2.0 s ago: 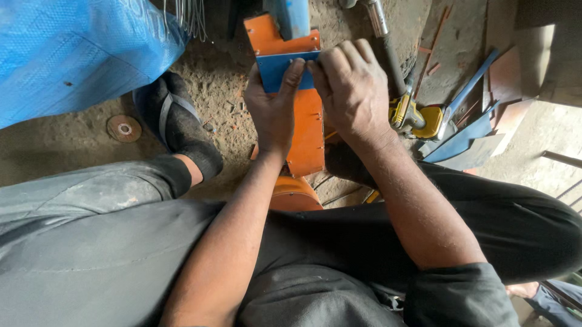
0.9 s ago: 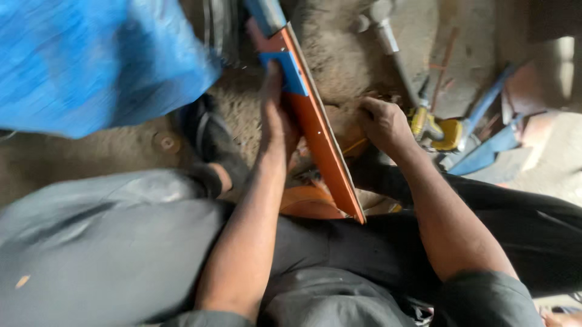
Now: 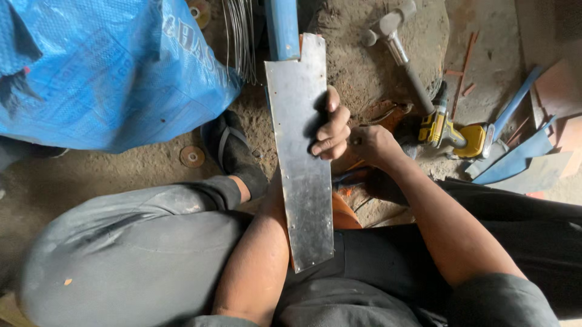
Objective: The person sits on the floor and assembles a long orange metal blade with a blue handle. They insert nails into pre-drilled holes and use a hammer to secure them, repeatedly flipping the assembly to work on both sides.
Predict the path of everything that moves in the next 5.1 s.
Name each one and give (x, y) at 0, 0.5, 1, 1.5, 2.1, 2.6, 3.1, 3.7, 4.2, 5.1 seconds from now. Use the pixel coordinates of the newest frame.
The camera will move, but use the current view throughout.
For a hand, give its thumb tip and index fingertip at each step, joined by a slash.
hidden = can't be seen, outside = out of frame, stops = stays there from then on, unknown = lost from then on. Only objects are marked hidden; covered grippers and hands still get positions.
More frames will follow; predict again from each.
orange blade assembly with blue handle and plate: (300, 116) (316, 124) (325, 123) (339, 121) (354, 123) (345, 113) (363, 121) (378, 124) (378, 123) (365, 113)
small metal nail: hidden hidden hidden hidden hidden (426, 134) (428, 133) (430, 131) (432, 123) (443, 124)
left hand: (300, 86)/(328, 107) (317, 100)/(352, 130) (318, 101)/(349, 125) (349, 100)/(378, 139) (358, 102)/(413, 149) (329, 71)/(359, 98) (353, 97)/(369, 80) (369, 105)/(379, 87) (388, 122)/(380, 106) (374, 112)/(363, 92)
right hand: (351, 144)/(353, 137) (369, 130)/(372, 127) (390, 149)/(391, 138) (395, 154)/(396, 142) (400, 155)/(403, 139) (438, 134)/(439, 123) (434, 142)/(435, 131) (434, 141)/(434, 126) (439, 131)/(441, 122) (444, 135)/(444, 124)

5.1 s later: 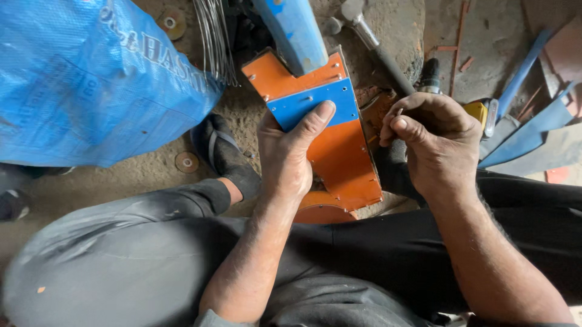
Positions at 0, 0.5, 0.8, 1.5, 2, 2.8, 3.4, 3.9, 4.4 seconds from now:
orange blade assembly with blue handle and plate: (318, 111) (325, 110) (363, 115) (421, 133) (437, 143) (379, 150) (308, 103) (301, 101) (304, 96)
small metal nail: (399, 112) (408, 106) hidden hidden hidden hidden (351, 96) (333, 96) (317, 97)
left hand: (325, 109)/(315, 91) (337, 119)/(329, 111) (376, 133)/(370, 119) (421, 178)/(419, 151) (418, 200)/(422, 178) (380, 168)/(379, 154) (314, 97)/(293, 80) (309, 97)/(285, 84) (315, 97)/(286, 83)
right hand: (401, 123)/(402, 111) (410, 116)/(413, 103) (422, 115)/(420, 98) (445, 116)/(450, 103) (457, 126)/(476, 106) (446, 126)/(460, 114) (357, 101)/(359, 100) (329, 97)/(331, 94) (323, 96)/(326, 92)

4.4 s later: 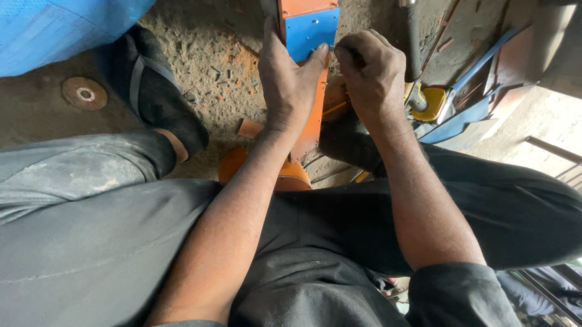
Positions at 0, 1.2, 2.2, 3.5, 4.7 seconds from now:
orange blade assembly with blue handle and plate: (311, 41) (325, 39) (319, 39) (307, 42) (307, 38)
left hand: (324, 46)/(292, 12) (331, 48)/(302, 30) (328, 45)/(300, 24) (321, 43)/(289, 27) (320, 46)/(282, 29)
right hand: (340, 48)/(345, 45) (341, 41)/(347, 46) (340, 41)/(337, 57) (341, 46)/(341, 39) (327, 41)/(341, 46)

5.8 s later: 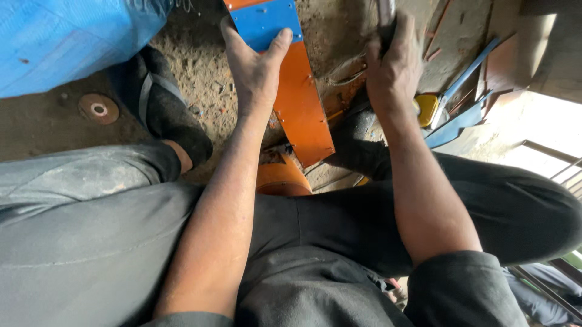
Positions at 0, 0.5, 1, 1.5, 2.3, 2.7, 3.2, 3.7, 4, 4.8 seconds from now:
orange blade assembly with blue handle and plate: (280, 50) (276, 48) (279, 50) (279, 47) (281, 50) (278, 49) (275, 47) (262, 42) (267, 36) (263, 31)
ball-peen hammer: (387, 23) (347, 81) (356, 92) (332, 77) (348, 81) (344, 82) (339, 73) (352, 72) (344, 75) (330, 70)
left hand: (284, 35)/(248, 11) (282, 24)/(252, 6) (282, 26)/(241, 4) (286, 27)/(250, 6) (281, 29)/(246, 7) (274, 30)/(250, 10) (274, 28)/(250, 11) (253, 15)/outside (270, 11)/outside (262, 13)/outside
right hand: (382, 40)/(394, 21) (344, 92)/(342, 95) (350, 105)/(351, 85) (328, 91)/(330, 91) (342, 93)/(340, 81) (337, 94)/(340, 71) (336, 84)/(329, 83) (345, 81)/(345, 83) (336, 86)/(339, 85) (321, 82)/(323, 81)

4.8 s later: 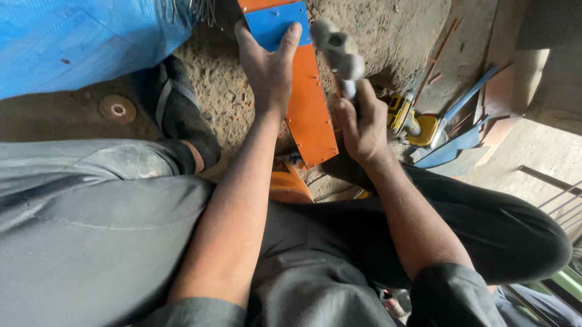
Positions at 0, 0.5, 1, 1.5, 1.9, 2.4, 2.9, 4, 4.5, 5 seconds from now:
orange blade assembly with blue handle and plate: (289, 50) (286, 56) (285, 59) (299, 68) (323, 103) (355, 99) (358, 78) (243, 47) (244, 24) (278, 47)
ball-peen hammer: (348, 88) (343, 95) (342, 97) (403, 56) stops
left hand: (290, 34)/(264, 20) (289, 32)/(261, 21) (289, 34)/(257, 21) (288, 38)/(288, 28) (309, 40)/(354, 48) (349, 53)/(356, 23) (342, 46)/(347, 18) (254, 1)/(216, 10) outside (289, 17)/(270, 6)
right hand: (339, 98)/(341, 97) (337, 105)/(341, 104) (339, 105)/(339, 108) (395, 72)/(415, 59) (381, 97)/(390, 83) (354, 134)/(390, 86) (379, 96)/(387, 66) (291, 116)/(291, 117) (261, 96)/(259, 92) (268, 115)/(273, 109)

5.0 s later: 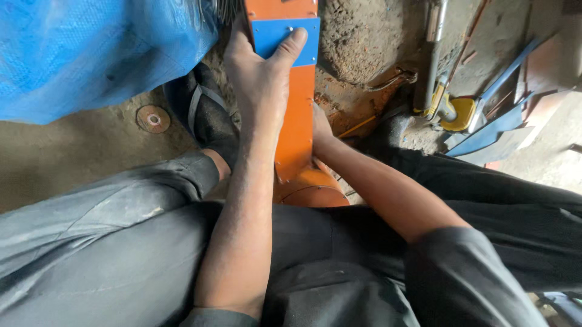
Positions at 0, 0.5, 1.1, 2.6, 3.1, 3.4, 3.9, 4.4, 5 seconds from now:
orange blade assembly with blue handle and plate: (291, 62) (313, 71) (315, 68) (320, 49) (320, 45) (317, 63) (315, 66) (313, 69) (316, 61)
ball-peen hammer: (434, 38) (434, 38) (434, 38) (434, 38) (434, 38) (438, 31) (442, 60) (392, 76) (412, 83)
left hand: (301, 30)/(280, 18) (322, 38)/(300, 27) (329, 33)/(300, 26) (329, 37)/(295, 26) (333, 37)/(299, 29) (326, 35)/(296, 32) (321, 30)/(292, 20) (321, 31)/(295, 21) (321, 32)/(297, 22)
right hand: (284, 120)/(288, 111) (363, 90)/(366, 82) (348, 37)/(350, 29) (348, 36)/(353, 37) (346, 28)/(351, 29) (412, 24)/(427, 17) (421, 79)/(420, 83) (383, 86)/(381, 86) (390, 96)/(393, 85)

